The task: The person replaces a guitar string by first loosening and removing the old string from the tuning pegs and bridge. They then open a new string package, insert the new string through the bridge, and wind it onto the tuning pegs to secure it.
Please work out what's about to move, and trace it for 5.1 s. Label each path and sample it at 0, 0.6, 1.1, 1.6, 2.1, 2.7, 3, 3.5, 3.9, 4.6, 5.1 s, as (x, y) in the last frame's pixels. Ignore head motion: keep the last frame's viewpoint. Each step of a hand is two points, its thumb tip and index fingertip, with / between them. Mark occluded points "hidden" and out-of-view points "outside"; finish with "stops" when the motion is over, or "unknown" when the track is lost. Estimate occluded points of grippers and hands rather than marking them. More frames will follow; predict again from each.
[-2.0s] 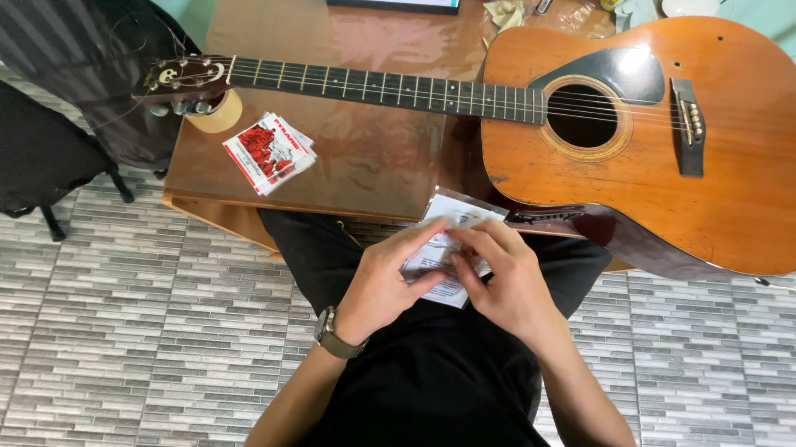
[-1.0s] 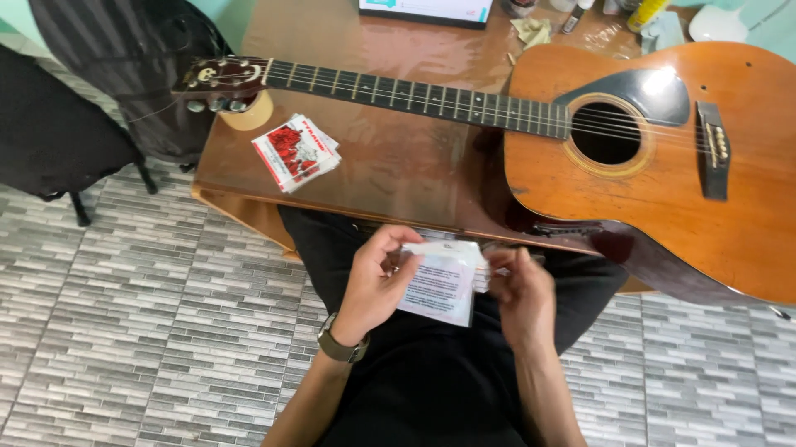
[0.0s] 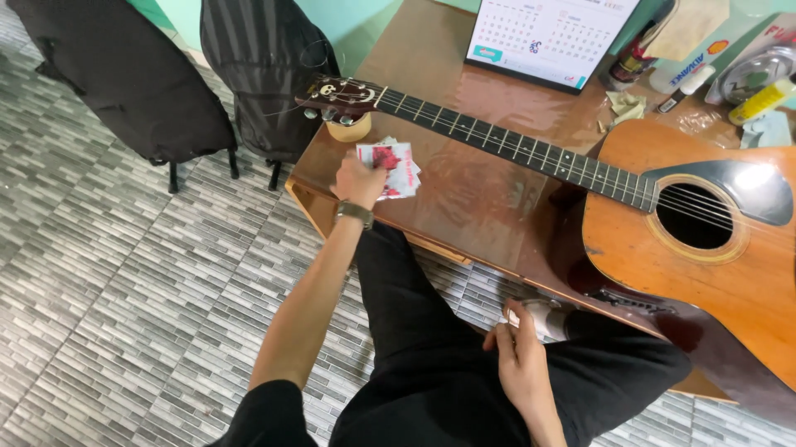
new guitar string: hidden (519, 344) (516, 298) (531, 357) (542, 356) (534, 351) (533, 344) (530, 350) (529, 346) (523, 347) (531, 348)
left hand: (380, 171)/(363, 159) (508, 309)/(521, 311) (493, 294)/(503, 291) (528, 332)/(545, 289) (543, 331)/(566, 311) (517, 311)/(529, 314) (512, 306)/(536, 293) (519, 311)/(530, 312) (518, 311)/(530, 318) (515, 323)/(529, 324) (506, 306)/(516, 322)
right hand: (502, 326)/(504, 305) (558, 311)/(540, 302) (528, 342)/(532, 329) (545, 329)/(540, 319) (573, 337)/(574, 321) (562, 338)/(570, 326) (562, 336)/(560, 326) (564, 334)/(561, 324) (568, 335)/(569, 320) (550, 333)/(547, 320) (579, 323)/(573, 309)

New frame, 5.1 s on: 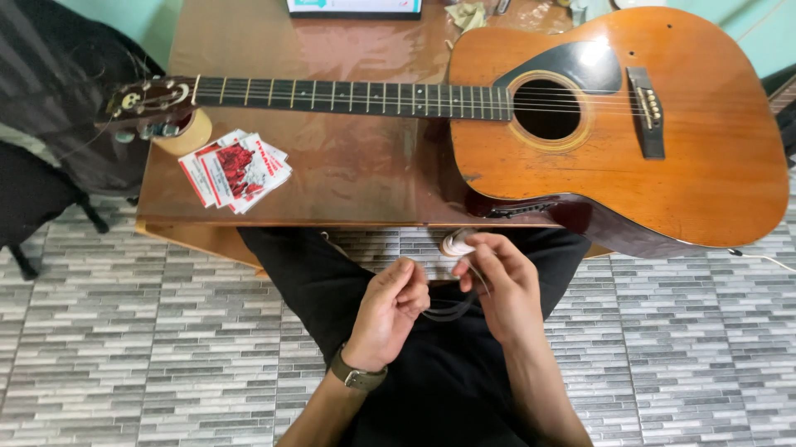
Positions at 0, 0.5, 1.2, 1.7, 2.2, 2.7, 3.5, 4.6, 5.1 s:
new guitar string: (445, 292) (432, 261) (360, 230) (445, 282) (472, 181) (440, 308) (431, 339) (449, 272) (411, 167)
left hand: (410, 262)/(424, 274) (391, 251)/(399, 271) (328, 239)/(336, 262) (409, 239)/(431, 251) (384, 256)/(322, 204) (348, 230)/(346, 262) (192, 316)/(174, 313) (431, 278)/(442, 282) (331, 198)/(339, 190)
right hand: (478, 251)/(469, 240) (469, 251)/(454, 248) (487, 329)/(468, 320) (487, 257)/(474, 267) (490, 252)/(465, 261) (570, 250)/(542, 264) (682, 257)/(670, 264) (525, 255)/(525, 254) (683, 118)/(681, 119)

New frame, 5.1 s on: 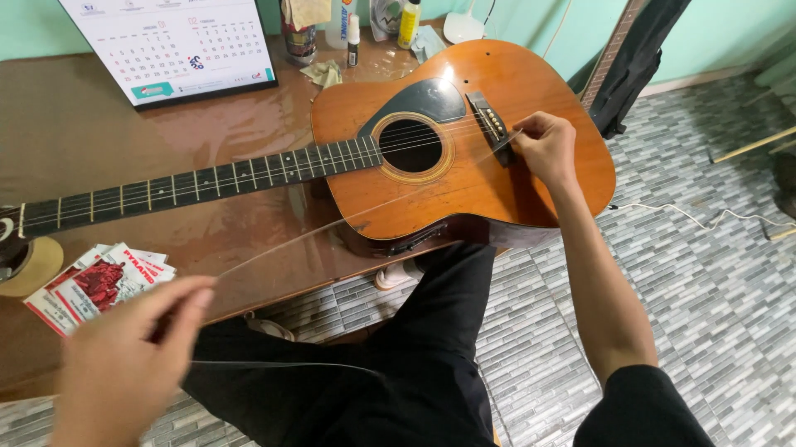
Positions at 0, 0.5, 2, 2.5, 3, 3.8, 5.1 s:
new guitar string: (292, 241) (246, 209) (208, 173) (207, 189) (194, 180) (213, 174) (226, 179)
small cream bridge pin: (311, 104) (311, 104) (311, 104) (311, 104) (311, 104) hidden (504, 129)
left hand: (207, 303)/(217, 290) (134, 252)/(164, 260) (162, 207)/(171, 224) (160, 207)/(166, 213) (162, 198)/(160, 179) (177, 192)/(182, 189) (155, 191)/(155, 190)
right hand: (516, 131)/(514, 133) (504, 134)/(498, 136) (496, 128)/(495, 127) (498, 125)/(497, 126) (476, 84)/(463, 87) (316, 82)/(316, 89) (503, 132)/(504, 132)

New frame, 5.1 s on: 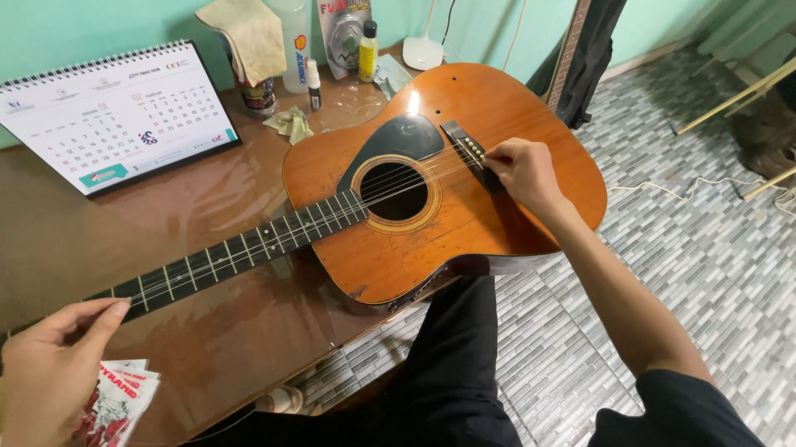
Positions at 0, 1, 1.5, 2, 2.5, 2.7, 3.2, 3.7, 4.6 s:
left hand: (120, 301)/(121, 298) (107, 295)/(107, 296) (107, 302)/(108, 304) stops
right hand: (484, 162)/(486, 161) (498, 175)/(485, 164) (464, 139)/(454, 144) (453, 129)/(464, 143) stops

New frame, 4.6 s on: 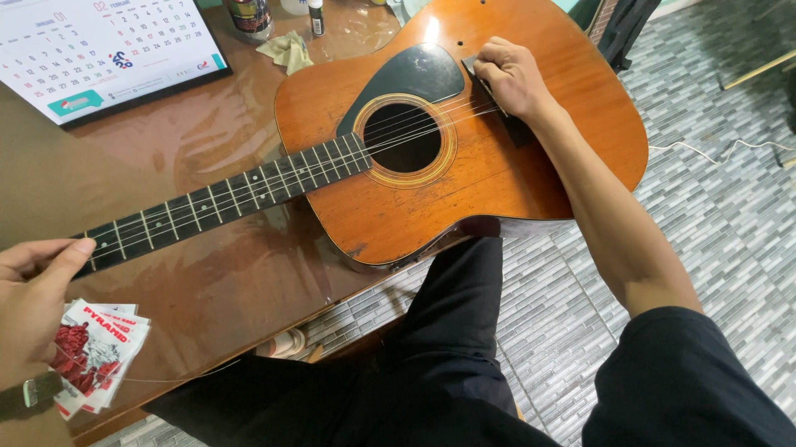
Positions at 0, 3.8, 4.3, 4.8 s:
new guitar string: (180, 214) (168, 225) (159, 224) (158, 222)

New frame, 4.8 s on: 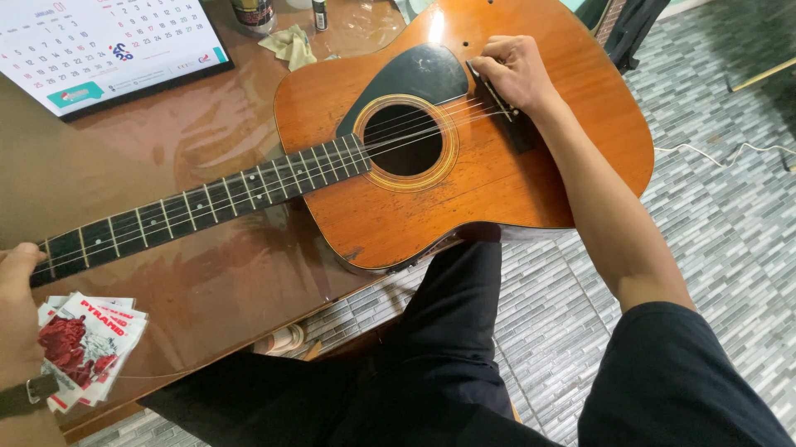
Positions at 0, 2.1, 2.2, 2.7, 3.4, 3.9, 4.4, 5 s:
left hand: (33, 245)/(38, 267) (49, 257)/(55, 283) (45, 253)/(44, 276) (37, 251)/(41, 268) (42, 254)/(42, 275) (43, 256)/(40, 274) (35, 255)/(32, 271) (40, 258)/(38, 279)
right hand: (473, 61)/(498, 79) (504, 77)/(488, 82) (494, 71)/(490, 83) (489, 66)/(492, 81) (481, 63)/(492, 85) (483, 64)/(487, 85) (478, 64)/(493, 84) (475, 64)/(494, 81)

